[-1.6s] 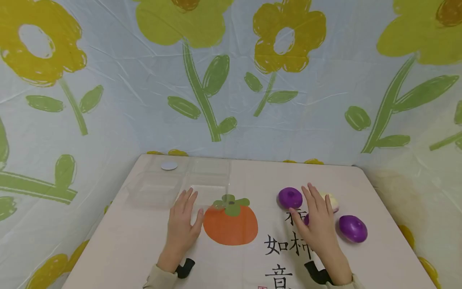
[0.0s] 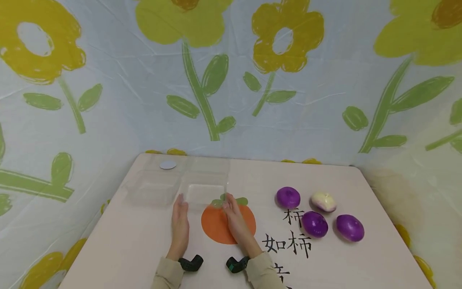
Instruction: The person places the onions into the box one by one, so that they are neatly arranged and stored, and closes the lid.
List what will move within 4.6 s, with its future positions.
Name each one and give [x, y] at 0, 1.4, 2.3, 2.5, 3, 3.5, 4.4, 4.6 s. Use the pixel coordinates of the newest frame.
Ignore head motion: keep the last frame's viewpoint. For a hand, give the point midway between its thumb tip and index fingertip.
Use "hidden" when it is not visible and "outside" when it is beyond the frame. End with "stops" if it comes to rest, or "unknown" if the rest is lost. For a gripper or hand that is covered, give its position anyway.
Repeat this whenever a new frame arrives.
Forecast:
clear plastic clamshell box: [206, 185] [227, 191] [234, 194] stops
left hand: [183, 199] [209, 203] [217, 210] [217, 212] [216, 209] stops
right hand: [226, 199] [246, 205] [258, 211] [259, 213] [260, 214] [264, 209] [294, 193] [291, 195]

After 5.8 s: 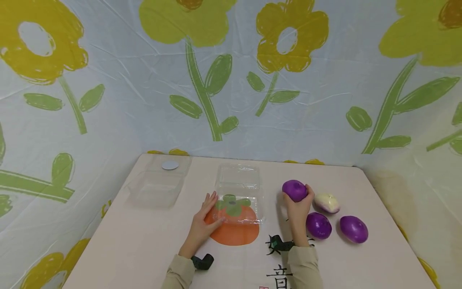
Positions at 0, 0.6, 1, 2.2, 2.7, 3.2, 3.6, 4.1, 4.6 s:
purple onion: [295, 191] [293, 182] [285, 177] [233, 198] [230, 201] stops
right hand: [298, 190] [297, 181] [288, 176] [233, 199] [229, 203] [229, 201] [232, 200] [245, 194] [274, 193]

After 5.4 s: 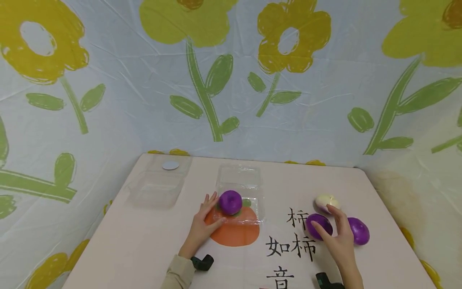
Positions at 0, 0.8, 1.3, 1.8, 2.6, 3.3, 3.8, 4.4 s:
dark purple onion: [319, 226] [319, 226] [318, 227] [312, 219] [297, 203] [280, 195] [263, 200] [253, 205]
right hand: [323, 215] [325, 229] [323, 228] [317, 221] [301, 206] [283, 197] [265, 201] [254, 206]

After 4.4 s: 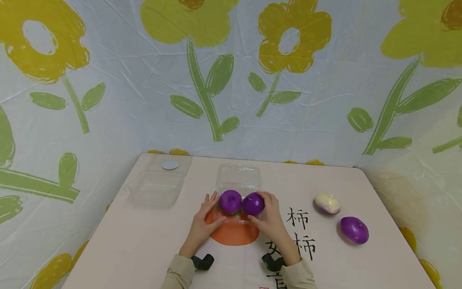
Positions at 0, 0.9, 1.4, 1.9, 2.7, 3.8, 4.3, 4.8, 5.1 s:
right hand: [254, 206] [253, 206] [254, 207] [254, 208] [264, 194] [263, 188] stops

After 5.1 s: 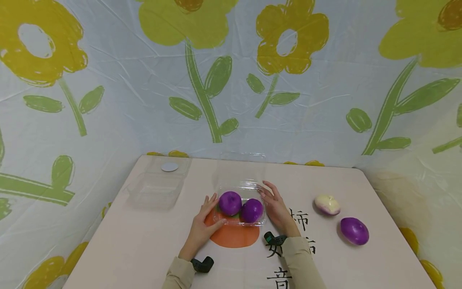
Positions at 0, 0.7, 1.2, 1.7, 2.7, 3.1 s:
clear plastic clamshell box: [240, 197] [240, 204] stops
left hand: [223, 211] [223, 212] [220, 209] [221, 211] [215, 210] [216, 220]
right hand: [264, 189] [264, 193] [264, 193] [265, 193] [267, 229] [266, 229]

